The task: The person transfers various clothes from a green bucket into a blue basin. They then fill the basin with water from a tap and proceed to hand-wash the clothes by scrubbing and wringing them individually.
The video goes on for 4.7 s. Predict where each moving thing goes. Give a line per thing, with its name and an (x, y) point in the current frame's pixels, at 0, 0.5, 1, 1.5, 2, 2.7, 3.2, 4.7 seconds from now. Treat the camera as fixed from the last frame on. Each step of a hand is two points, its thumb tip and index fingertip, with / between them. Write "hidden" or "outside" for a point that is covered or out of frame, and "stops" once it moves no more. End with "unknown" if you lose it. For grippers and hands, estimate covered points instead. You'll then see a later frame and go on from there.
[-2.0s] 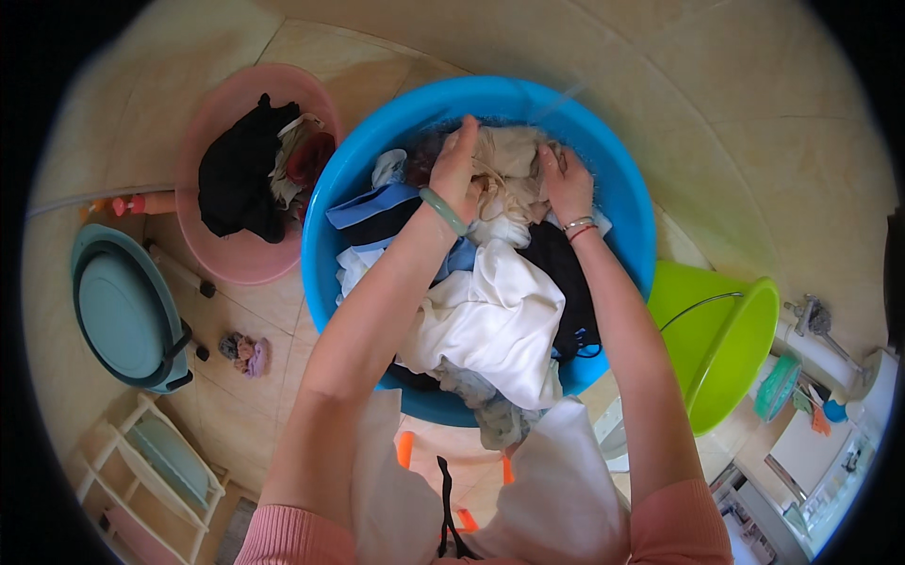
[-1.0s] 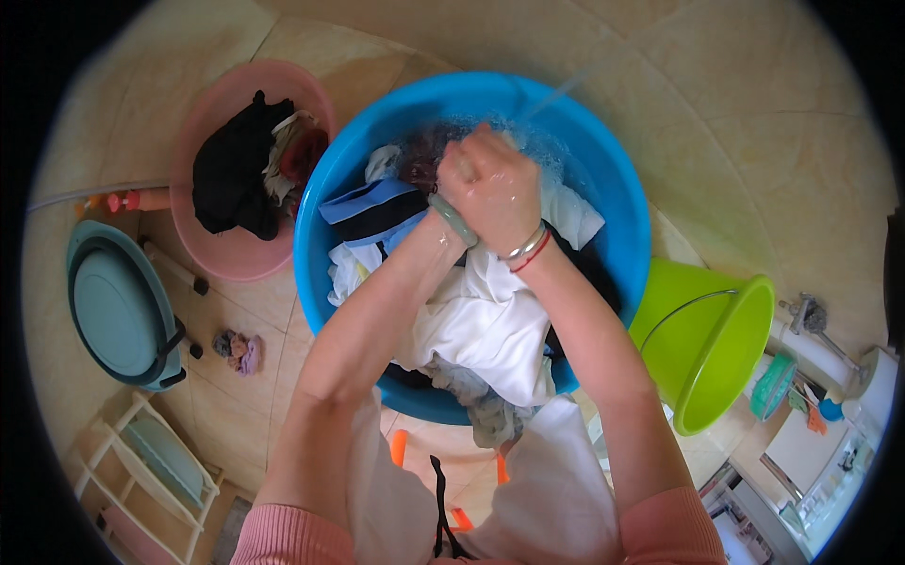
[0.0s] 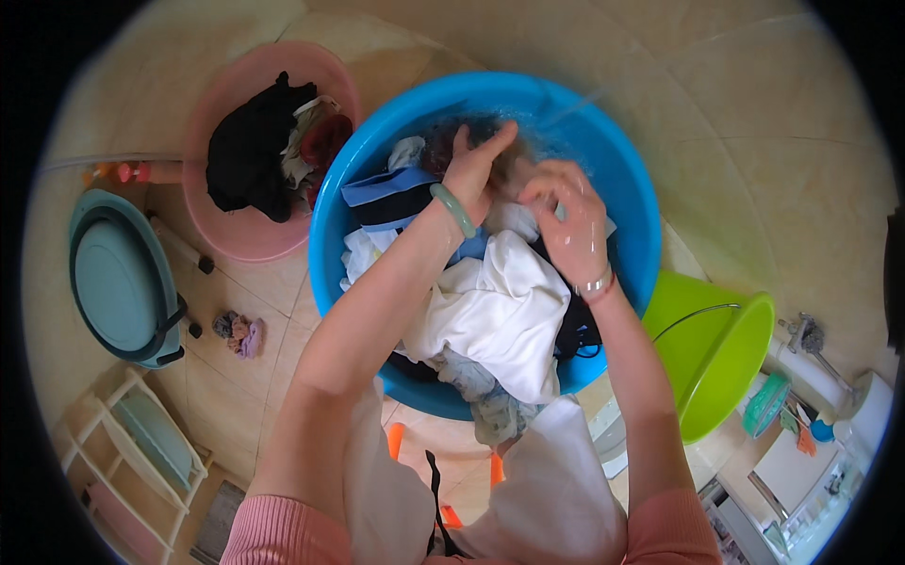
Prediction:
beige garment: (511, 167) (584, 228) (591, 238) (566, 206) (550, 234) (690, 247) (738, 346) hidden
small black garment: (568, 299) (568, 299) (568, 299) (568, 299) (568, 299) (568, 299) (568, 299) (558, 173)
left hand: (509, 130)/(488, 125) (577, 201)/(597, 195) (568, 174)/(588, 173) (662, 312)/(641, 290) (640, 350)/(609, 328) (650, 207)/(660, 230) (738, 390)/(739, 367) (481, 93)/(507, 109)
right hand: (534, 199)/(531, 190) (618, 193)/(586, 170) (605, 224)/(628, 202) (618, 199)/(614, 205) (579, 198)/(585, 232) (723, 279)/(711, 242) (742, 359)/(756, 347) (635, 161)/(614, 137)

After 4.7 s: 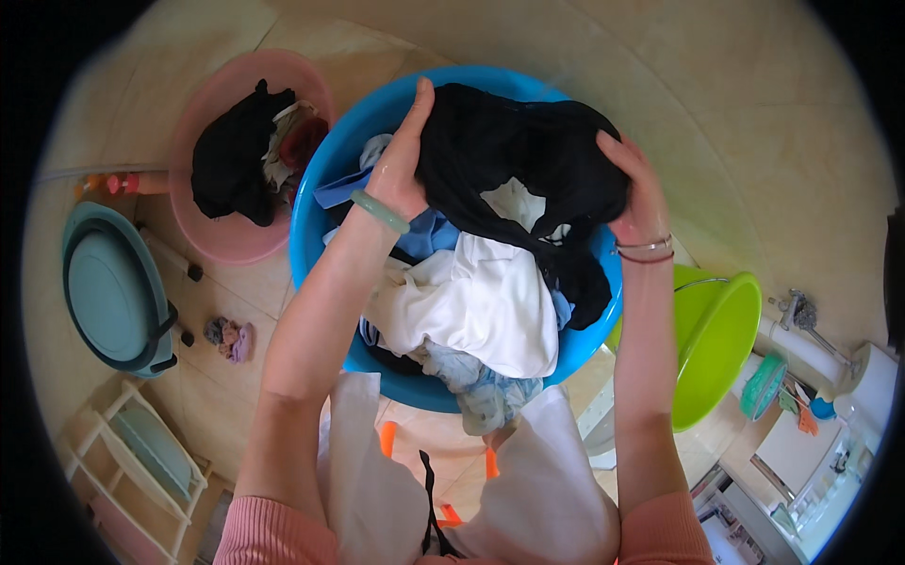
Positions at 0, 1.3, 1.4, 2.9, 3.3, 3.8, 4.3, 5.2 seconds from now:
small black garment: (523, 158) (499, 183) (515, 193) (496, 194) (514, 197) (503, 187) (497, 190) (530, 210)
left hand: (440, 86)/(471, 101) (467, 187)/(486, 180) (471, 186)/(488, 180) (475, 174)/(494, 179) (468, 174)/(494, 183) (456, 161)/(476, 160) (464, 183)/(483, 146) (484, 179)/(482, 156)
right hand: (598, 139)/(578, 119) (447, 179)/(466, 180) (452, 168)/(469, 171) (496, 150)/(504, 151) (467, 186)/(481, 192) (544, 131)/(556, 136) (509, 163)/(521, 149) (560, 224)/(562, 193)

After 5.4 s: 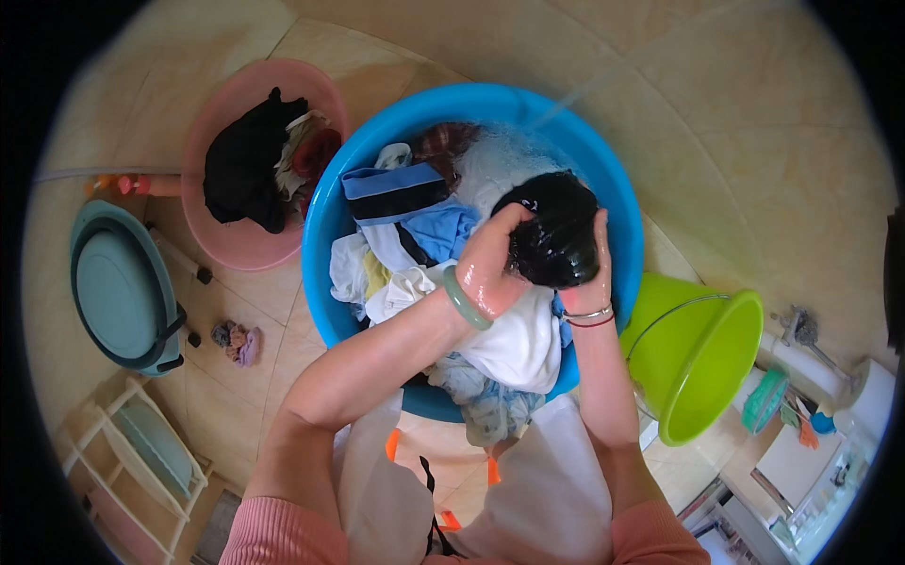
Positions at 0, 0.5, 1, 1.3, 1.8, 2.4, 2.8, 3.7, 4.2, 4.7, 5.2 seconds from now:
small black garment: (552, 229) (554, 240) (547, 236) (572, 273) (551, 241) (731, 354) (687, 364) hidden hidden hidden hidden
smooth white garment: (506, 333) (506, 333) (506, 333) (506, 333) (506, 333) (506, 333) (573, 363) (539, 199) (504, 190) (501, 169) (481, 187)
left hand: (527, 214)/(542, 202) (510, 187)/(548, 195) (553, 227)/(558, 209) (575, 281)/(587, 273) (551, 204)/(542, 194) (719, 373)/(732, 326) (507, 344)/(530, 310) (469, 200)/(486, 146) (485, 180)/(485, 165) (483, 131)/(491, 122) (472, 155)/(502, 147)
right hand: (606, 210)/(577, 183) (566, 228)/(593, 195) (590, 201)/(572, 197) (575, 204)/(562, 226) (608, 222)/(591, 210) (708, 385)/(712, 354) (717, 396)/(715, 371) (562, 222)/(589, 166) (504, 187)/(518, 176) (479, 212)/(479, 199) (428, 210)/(441, 202)

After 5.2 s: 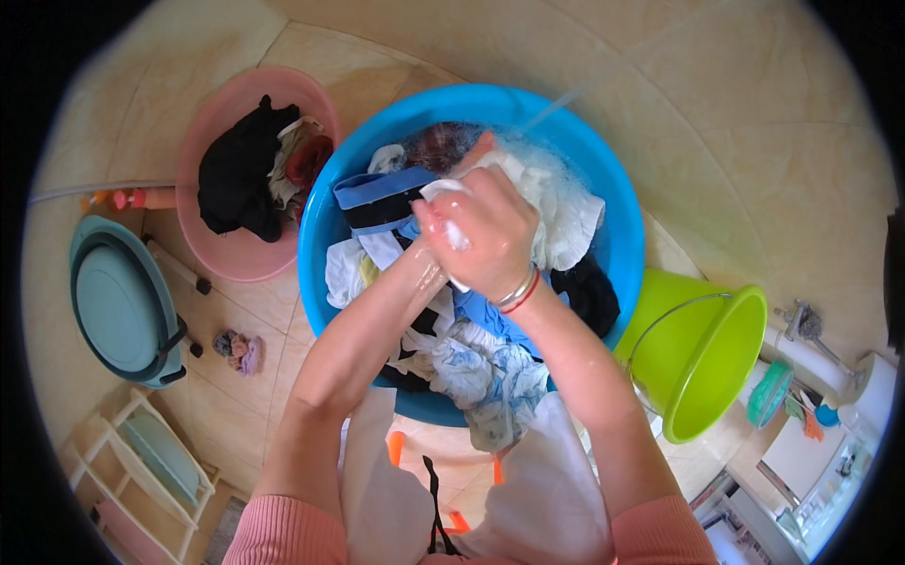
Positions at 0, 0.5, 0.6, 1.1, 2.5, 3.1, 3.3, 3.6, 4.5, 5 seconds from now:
smooth white garment: (474, 198) (479, 181) (488, 185) (495, 183) (484, 192) (489, 183) (488, 220) (511, 210) (498, 199) (492, 221)
left hand: (469, 159)/(499, 150) (482, 160)/(466, 149) (485, 174)/(469, 160) (483, 155)/(493, 156) (484, 198)/(465, 160) (478, 137)/(497, 138) (489, 150)/(523, 158) (477, 137)/(509, 165) (485, 174)/(465, 159) (491, 147)/(522, 158)
right hand: (426, 216)/(438, 208) (508, 183)/(525, 153) (498, 193)/(516, 163) (510, 172)/(517, 163) (499, 199)/(512, 167) (476, 219)/(476, 203) (417, 295)/(420, 276) (418, 238)/(432, 232) (516, 184)/(520, 159) (424, 291)/(431, 271)

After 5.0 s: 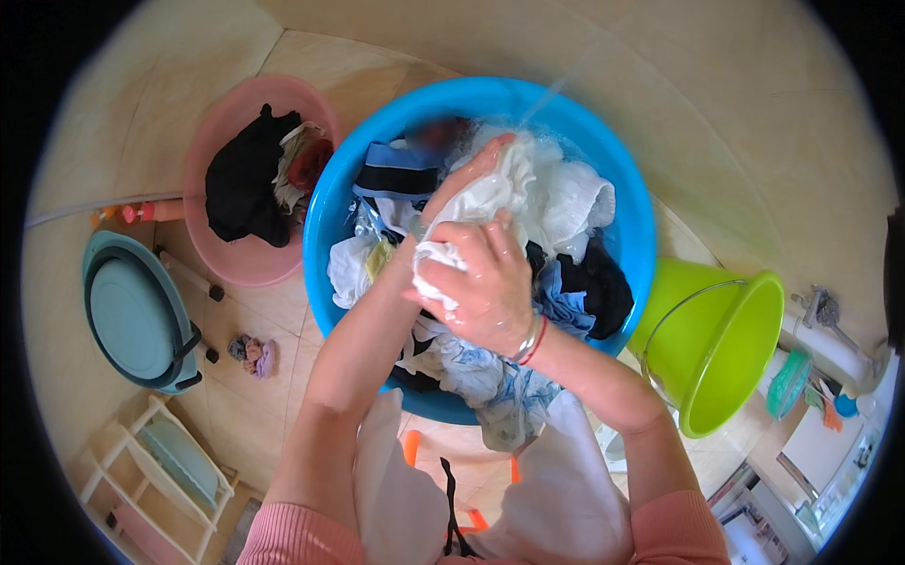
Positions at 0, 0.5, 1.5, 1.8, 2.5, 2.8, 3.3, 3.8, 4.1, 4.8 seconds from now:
smooth white garment: (478, 212) (492, 230) (490, 183) (524, 228) (557, 283) (551, 289) (528, 287) (540, 338) (561, 281) (754, 348)
left hand: (487, 140)/(520, 149) (476, 156)/(495, 164) (491, 170)/(461, 144) (467, 165)/(503, 166) (524, 247)/(550, 240) (487, 231)/(533, 235) (555, 305)/(539, 284) (556, 406)/(577, 402) (582, 310)/(591, 254) (735, 381)/(774, 320)
right hand: (425, 289)/(431, 268) (485, 173)/(494, 169) (517, 177)/(528, 163) (518, 275)/(542, 239) (618, 246)/(606, 214) (577, 271)/(597, 249) (577, 254)/(553, 236) (530, 274)/(507, 272) (586, 254)/(543, 240) (710, 329)/(698, 284)

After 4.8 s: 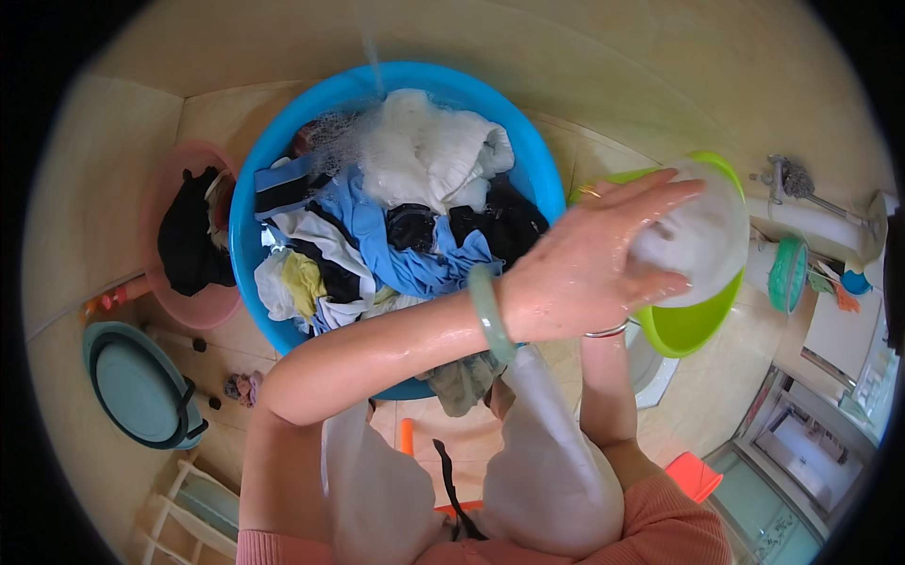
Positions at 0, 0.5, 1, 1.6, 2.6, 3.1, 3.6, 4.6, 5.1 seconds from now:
blue garment with dark stripes: (368, 237) (368, 237) (388, 272) (321, 174) (321, 193) (320, 166) (335, 220) (358, 207) (366, 202)
left hand: (663, 281)/(688, 192) (425, 291)/(435, 204) (377, 281)/(368, 273) (282, 171)/(284, 144) (401, 179)/(392, 146) (321, 181)/(339, 166) (359, 207)/(385, 189) (389, 200)/(396, 188) (391, 202)/(404, 192)
right hand: (641, 233)/(613, 189) (622, 258)/(569, 195) (445, 330)/(445, 239) (428, 152)/(429, 91) (409, 165)/(411, 147) (380, 167)/(355, 152) (339, 279)/(339, 258) (384, 176)/(390, 164) (381, 204)/(392, 195)

